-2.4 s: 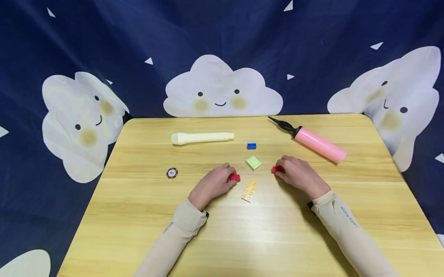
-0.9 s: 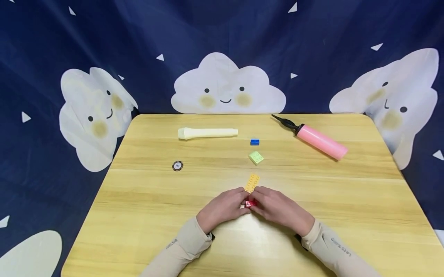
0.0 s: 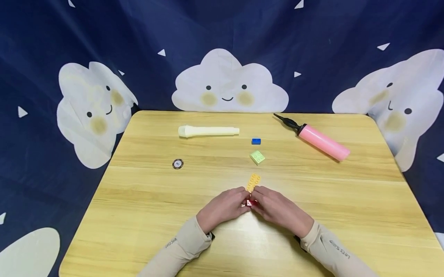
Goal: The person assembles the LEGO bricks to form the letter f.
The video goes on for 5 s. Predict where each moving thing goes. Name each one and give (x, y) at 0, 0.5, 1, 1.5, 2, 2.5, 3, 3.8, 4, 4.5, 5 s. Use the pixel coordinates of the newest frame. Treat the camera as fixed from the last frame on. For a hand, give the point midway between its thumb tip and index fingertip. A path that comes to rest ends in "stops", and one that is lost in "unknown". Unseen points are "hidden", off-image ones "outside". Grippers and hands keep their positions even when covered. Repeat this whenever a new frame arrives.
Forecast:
long yellow LEGO plate: (253, 182) (253, 182) (253, 182) (253, 182) (252, 186) (257, 186) (263, 186) (253, 194) stops
right hand: (250, 205) (250, 206) (253, 204) (252, 194) (251, 182) (258, 187) (265, 189) (254, 197) stops

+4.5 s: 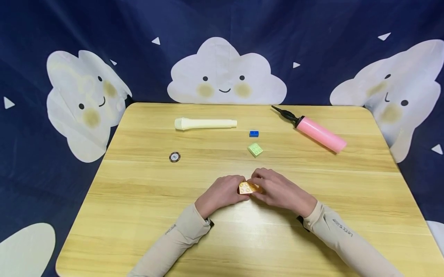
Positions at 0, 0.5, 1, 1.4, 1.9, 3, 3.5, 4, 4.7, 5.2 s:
small blue LEGO brick: (254, 134) (254, 134) (254, 134) (254, 134) (254, 134) (253, 133) (255, 132) (258, 135) (251, 149) (251, 167)
right hand: (250, 190) (250, 192) (250, 193) (249, 185) (254, 149) (251, 136) (252, 134) (254, 138) (247, 154) (247, 172)

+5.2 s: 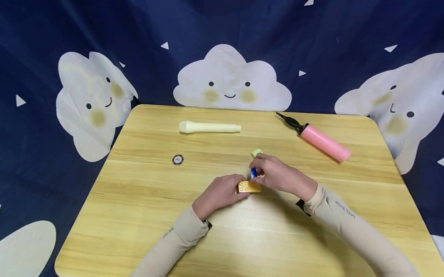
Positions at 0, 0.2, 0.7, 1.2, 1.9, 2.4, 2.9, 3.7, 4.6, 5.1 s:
small blue LEGO brick: (254, 172) (253, 177) (248, 183) stops
right hand: (250, 177) (249, 181) (244, 188) (242, 189) (243, 189) (243, 188) (244, 188) (244, 189) (244, 177) (260, 158)

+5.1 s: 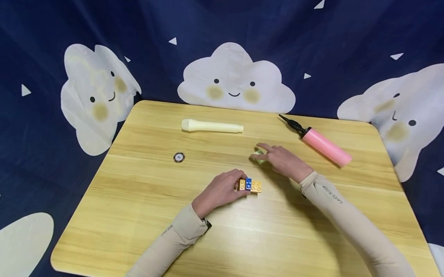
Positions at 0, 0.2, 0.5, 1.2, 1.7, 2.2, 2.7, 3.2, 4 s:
light green square LEGO brick: (259, 156) (260, 155) (263, 162) (261, 163) (264, 169) (258, 177) (255, 181) stops
right hand: (262, 159) (262, 161) (264, 160) (262, 165) (264, 173) (256, 178) (252, 183) stops

